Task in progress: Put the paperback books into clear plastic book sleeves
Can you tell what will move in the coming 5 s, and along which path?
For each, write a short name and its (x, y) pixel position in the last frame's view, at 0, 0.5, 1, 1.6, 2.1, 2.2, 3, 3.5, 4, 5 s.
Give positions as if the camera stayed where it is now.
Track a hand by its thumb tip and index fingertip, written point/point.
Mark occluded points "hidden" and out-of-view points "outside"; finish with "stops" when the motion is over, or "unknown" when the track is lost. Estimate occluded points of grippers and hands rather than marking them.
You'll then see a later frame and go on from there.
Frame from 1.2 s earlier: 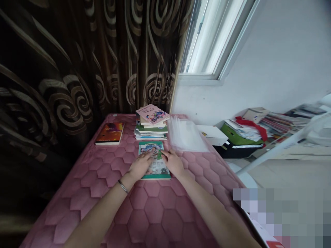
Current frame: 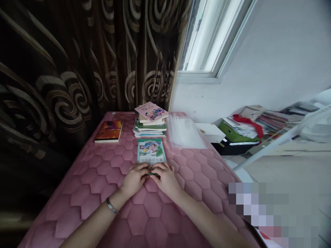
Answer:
left hand: (148, 176)/(153, 174) (140, 175)/(143, 176) (144, 178)/(147, 174) (142, 175)/(142, 178) (140, 176)/(139, 177) (139, 176)/(139, 176) (138, 178)/(141, 168) (139, 176)/(142, 168) (136, 165)/(133, 159) (136, 146)/(133, 141)
right hand: (152, 174)/(151, 174) (167, 173)/(164, 173) (161, 178)/(159, 174) (159, 174)/(158, 174) (169, 174)/(166, 172) (169, 174)/(166, 172) (169, 175)/(167, 173) (168, 174)/(167, 173) (168, 158)/(162, 157) unknown

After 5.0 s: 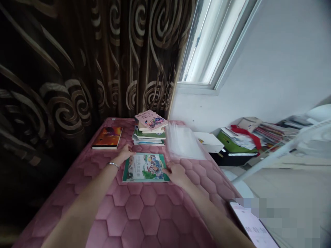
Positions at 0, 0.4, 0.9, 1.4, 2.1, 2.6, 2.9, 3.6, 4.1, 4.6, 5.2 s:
left hand: (135, 154)/(131, 149) (132, 153)/(128, 148) (129, 177)/(126, 167) (130, 177)/(129, 167) (129, 177)/(130, 169) (129, 177)/(131, 173) (142, 179)/(146, 177) (137, 177)/(139, 179) (127, 176)/(129, 161) (128, 178)/(135, 171) (143, 178)/(146, 176)

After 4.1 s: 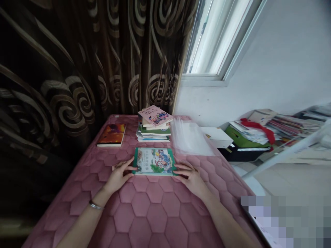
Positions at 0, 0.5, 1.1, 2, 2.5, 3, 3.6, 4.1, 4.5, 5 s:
left hand: (132, 173)/(134, 158) (133, 175)/(140, 168) (148, 175)/(151, 173) (133, 175)/(136, 171) (132, 174)/(137, 171) (155, 177)/(155, 174) (144, 168)/(149, 167) (135, 161)/(142, 160) (140, 163)/(143, 162) (149, 184)/(153, 182)
right hand: (176, 175)/(172, 173) (175, 176)/(171, 173) (153, 174)/(152, 173) (177, 175)/(173, 174) (178, 174)/(173, 174) (162, 155)/(158, 151) (162, 159)/(164, 159) (166, 162)/(165, 158) (166, 163)/(163, 156) (155, 185)/(154, 184)

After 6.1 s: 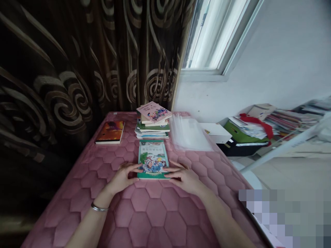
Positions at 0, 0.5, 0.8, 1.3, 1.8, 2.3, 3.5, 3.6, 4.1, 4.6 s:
left hand: (139, 179)/(143, 169) (147, 183)/(149, 176) (147, 179)/(148, 177) (141, 179)/(144, 172) (138, 179)/(142, 165) (144, 181)/(148, 172) (132, 154)/(138, 154) (132, 154)/(139, 153) (131, 154)/(138, 153) (145, 166)/(149, 165)
right hand: (170, 180)/(163, 177) (153, 183)/(153, 178) (153, 179)/(153, 178) (164, 178)/(161, 178) (171, 178)/(163, 177) (167, 173)/(163, 175) (171, 154)/(173, 159) stops

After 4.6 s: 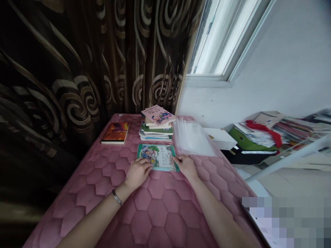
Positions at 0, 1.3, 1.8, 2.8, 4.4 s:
left hand: (148, 167)/(152, 166) (137, 166)/(139, 167) (140, 169)/(141, 168) (144, 169)/(146, 169) (148, 166)/(150, 168)
right hand: (174, 157)/(176, 162) (175, 169)/(173, 170) (175, 169)/(173, 171) (165, 169)/(166, 170) (159, 148)/(161, 148)

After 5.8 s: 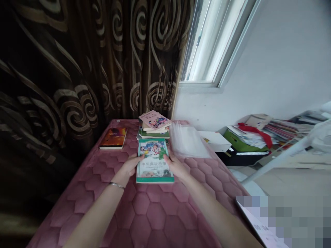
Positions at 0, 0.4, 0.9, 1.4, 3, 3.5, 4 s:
green illustrated paperback book: (154, 159) (157, 158) (155, 154) (155, 164) (123, 141) (115, 135) (114, 137)
left hand: (147, 153)/(145, 152) (146, 160)/(146, 154) (146, 149)/(146, 149) unknown
right hand: (164, 155)/(162, 156) (168, 162)/(169, 160) (167, 153)/(165, 153) (163, 157)/(161, 159) (134, 141)/(132, 140) (123, 134)/(123, 135) unknown

